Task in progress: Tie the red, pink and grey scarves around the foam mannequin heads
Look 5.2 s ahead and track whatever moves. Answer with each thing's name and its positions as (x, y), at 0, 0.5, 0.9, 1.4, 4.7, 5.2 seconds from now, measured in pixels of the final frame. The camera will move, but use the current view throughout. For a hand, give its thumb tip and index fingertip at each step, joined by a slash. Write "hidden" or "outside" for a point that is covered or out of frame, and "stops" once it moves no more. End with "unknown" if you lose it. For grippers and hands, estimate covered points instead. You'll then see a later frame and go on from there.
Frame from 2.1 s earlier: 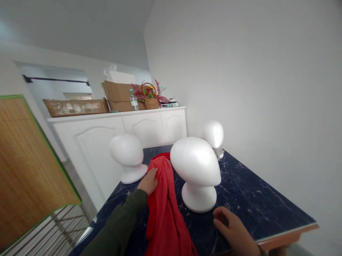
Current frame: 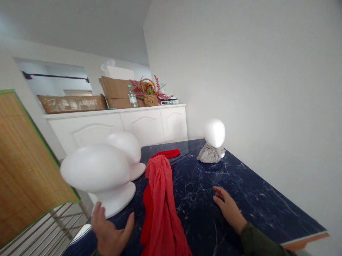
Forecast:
white foam mannequin head: (214, 137) (214, 137) (214, 137) (206, 135) (187, 173) (166, 164)
grey scarf: (210, 154) (210, 154) (210, 154) (193, 147) hidden (205, 212)
left hand: (131, 210)/(102, 206) (191, 201)/(190, 186) (191, 205)/(190, 189) (191, 205)/(190, 189) (186, 202)/(185, 178) (175, 186)/(172, 172)

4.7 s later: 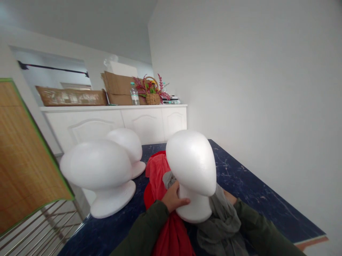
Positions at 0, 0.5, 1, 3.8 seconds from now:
white foam mannequin head: (191, 173) (170, 164) (166, 162) (195, 171)
grey scarf: hidden (228, 209) (259, 211) (151, 204)
left hand: (190, 202)/(188, 179) (178, 186)/(174, 172) (178, 183)/(171, 170) (163, 161)/(164, 159)

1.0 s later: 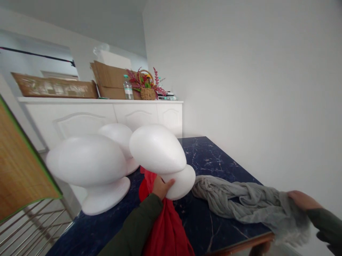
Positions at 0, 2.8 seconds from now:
white foam mannequin head: (162, 159) (191, 167)
grey scarf: (248, 203) (147, 200)
left hand: (174, 178)/(167, 166) (159, 158)/(160, 155)
right hand: (284, 189)/(280, 183) (175, 211)/(171, 201)

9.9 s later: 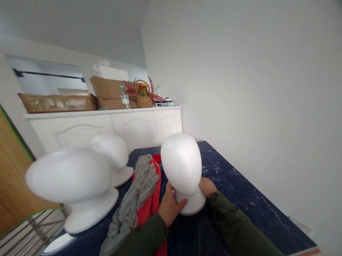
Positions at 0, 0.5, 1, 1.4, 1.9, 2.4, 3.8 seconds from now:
white foam mannequin head: (183, 171) (183, 173) (188, 177) (182, 177) stops
grey scarf: (134, 198) (134, 198) (139, 195) (125, 204) (122, 218) (120, 234) (166, 220)
left hand: (184, 199)/(174, 179) (183, 206)/(176, 180) (136, 184)/(134, 187) (127, 176)/(132, 178) unknown

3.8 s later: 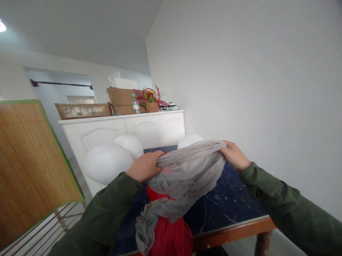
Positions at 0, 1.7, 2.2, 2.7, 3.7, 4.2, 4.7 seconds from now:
grey scarf: (187, 174) (206, 152) (201, 160) (194, 181) (199, 172) (202, 179) (182, 166)
left hand: (161, 166)/(164, 159) (137, 158)/(140, 156) (133, 154)/(137, 153) (136, 180)/(134, 181) (192, 136)/(196, 132) (197, 137)/(198, 137) (138, 102)/(142, 107)
right hand: (217, 148)/(212, 150) (273, 137)/(269, 140) (282, 137)/(272, 140) (264, 129)/(265, 133) (190, 108)/(193, 109) (184, 127)/(184, 126) (219, 216)/(213, 215)

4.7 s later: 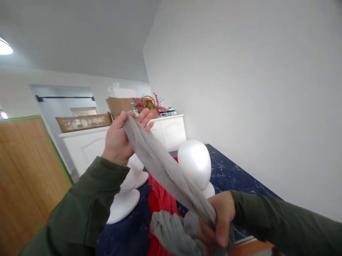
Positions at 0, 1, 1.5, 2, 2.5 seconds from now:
grey scarf: (176, 185) (225, 187) (224, 185) (206, 206) (197, 205)
right hand: (225, 242)/(219, 237) (213, 161)/(215, 163) (228, 184)/(227, 178) (204, 196)/(200, 193) (191, 206)/(196, 199)

